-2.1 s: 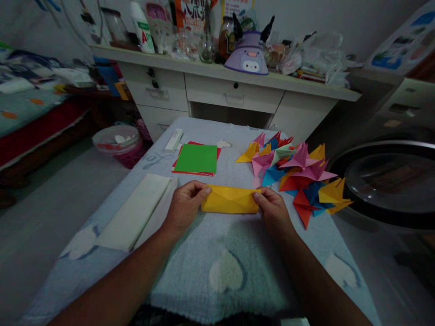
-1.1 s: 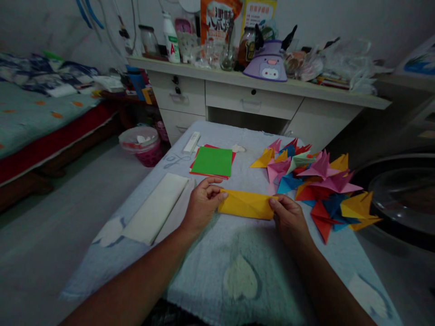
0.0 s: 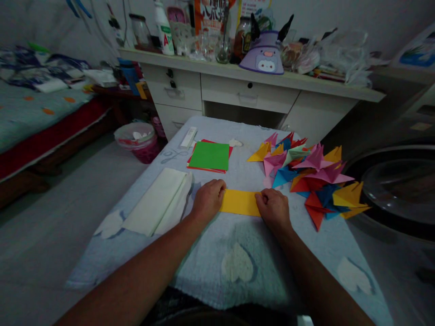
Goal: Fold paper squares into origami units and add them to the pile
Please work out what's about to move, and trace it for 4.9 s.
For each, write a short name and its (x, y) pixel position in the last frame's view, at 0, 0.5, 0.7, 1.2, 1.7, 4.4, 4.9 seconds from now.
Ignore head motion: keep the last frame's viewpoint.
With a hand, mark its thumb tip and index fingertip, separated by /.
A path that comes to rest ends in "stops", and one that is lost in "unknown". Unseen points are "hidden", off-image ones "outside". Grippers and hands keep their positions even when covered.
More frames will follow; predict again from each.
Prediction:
yellow paper square: (240, 203) (240, 203) (239, 202) (238, 202) (238, 201) (242, 200) (242, 192)
left hand: (221, 192)/(225, 193) (229, 196)/(231, 196) (231, 200)/(231, 196) (229, 211)/(232, 202) (221, 225)/(226, 212) (219, 196)/(226, 198) (221, 200)/(230, 199)
right hand: (258, 194)/(260, 201) (257, 199)/(249, 198) (250, 200)/(249, 198) (232, 207)/(249, 198) (230, 205)/(247, 190) (269, 199)/(260, 194) (264, 199)/(260, 192)

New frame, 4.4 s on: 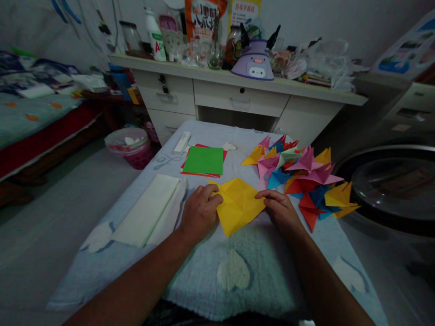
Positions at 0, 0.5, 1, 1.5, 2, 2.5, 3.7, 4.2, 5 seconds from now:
yellow paper square: (237, 205) (237, 196) (240, 199) (241, 203) (240, 198) (238, 191) (239, 198) (235, 201) (237, 203)
left hand: (213, 202)/(221, 204) (216, 206)/(225, 204) (219, 208)/(226, 207) (223, 209)/(226, 210) (212, 207)/(224, 204) (221, 204)/(217, 200) (221, 196)/(218, 192) (218, 196)/(214, 197) (217, 196)/(214, 196)
right hand: (264, 202)/(255, 198) (258, 202)/(254, 195) (260, 205)/(255, 185) (256, 211)/(251, 198) (258, 210)/(258, 200) (259, 205)/(258, 200) (257, 199)/(255, 196) (257, 198)/(264, 188) (260, 196)/(259, 202)

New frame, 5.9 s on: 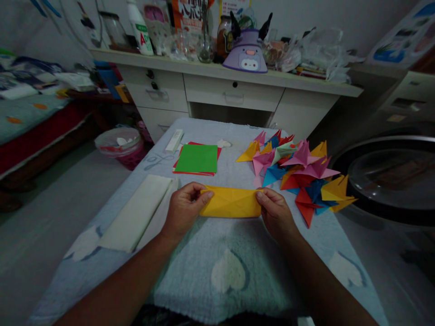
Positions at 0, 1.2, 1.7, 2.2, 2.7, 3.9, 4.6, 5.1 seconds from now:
left hand: (212, 195)/(207, 195) (209, 190)/(202, 183) (209, 190)/(204, 185) (210, 199)/(214, 197) (214, 199)/(218, 199) (208, 218)/(220, 201) (203, 219)/(219, 205) (219, 214)/(221, 191)
right hand: (256, 193)/(255, 199) (255, 194)/(254, 197) (254, 193)/(256, 202) (249, 196)/(253, 206) (251, 197)/(253, 196) (226, 214)/(241, 194) (259, 212)/(261, 188) (256, 201)/(256, 183)

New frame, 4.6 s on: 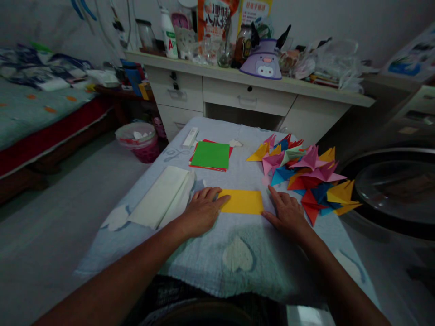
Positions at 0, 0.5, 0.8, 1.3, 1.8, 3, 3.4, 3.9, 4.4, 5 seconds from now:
yellow paper square: (239, 202) (240, 202) (240, 202) (241, 201) (242, 197) (244, 197) (240, 191) (241, 192) stops
left hand: (214, 210)/(229, 198) (229, 206)/(232, 186) (234, 217)/(232, 184) (232, 207)/(234, 190) (226, 193)/(232, 187) (218, 192)/(226, 193) (215, 197)/(227, 190) (234, 198)/(234, 199) (226, 206)/(231, 206) (228, 204)/(229, 206)
right hand: (265, 209)/(269, 187) (263, 198)/(264, 182) (250, 200)/(253, 187) (255, 197)/(254, 193) (261, 193)/(260, 193) (255, 204)/(253, 188) (259, 201)/(249, 196) (246, 211)/(249, 194) (248, 213)/(248, 201) (255, 207)/(249, 206)

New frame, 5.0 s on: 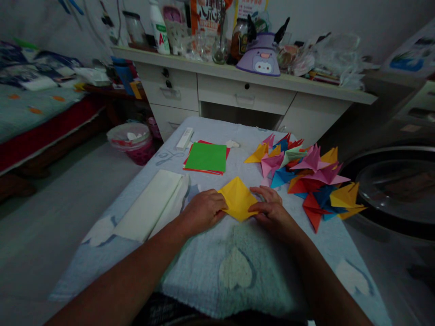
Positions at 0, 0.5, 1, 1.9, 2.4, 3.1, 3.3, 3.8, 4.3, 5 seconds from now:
yellow paper square: (238, 200) (238, 197) (238, 198) (240, 199) (242, 202) (241, 211) (241, 215) stops
left hand: (225, 211)/(227, 212) (224, 202)/(223, 199) (225, 204)/(225, 204) (230, 207)/(232, 201) (228, 204)/(229, 201) (234, 206)/(233, 209) (236, 210)/(233, 214) stops
right hand: (254, 212)/(248, 212) (258, 209)/(259, 212) (250, 212)/(255, 204) (246, 208)/(249, 190) (249, 209)/(246, 201) (245, 216)/(245, 213) (248, 212)/(244, 215) (247, 212)/(247, 218) (247, 212)/(248, 219) (246, 211)/(251, 220)

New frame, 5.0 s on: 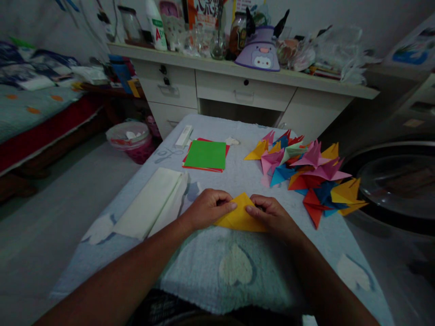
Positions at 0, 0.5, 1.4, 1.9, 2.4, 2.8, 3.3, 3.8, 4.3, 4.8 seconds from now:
yellow paper square: (241, 215) (234, 205) (231, 202) (231, 200) (227, 202) (225, 202) (226, 201) (230, 202) stops
left hand: (236, 206)/(231, 213) (228, 194)/(221, 204) (225, 193)/(222, 194) (224, 203)/(224, 204) (219, 235)/(217, 219) (202, 239)/(197, 228) (211, 230)/(220, 217) (211, 231)/(215, 220) (209, 231)/(210, 223) (212, 223)/(209, 216)
right hand: (246, 208)/(251, 217) (246, 206)/(250, 208) (238, 214)/(228, 213) (236, 211)/(229, 210) (237, 212)/(231, 208) (225, 209)/(232, 206) (222, 209)/(231, 189) (250, 208)/(256, 183) (267, 210)/(268, 184) (267, 205)/(263, 184)

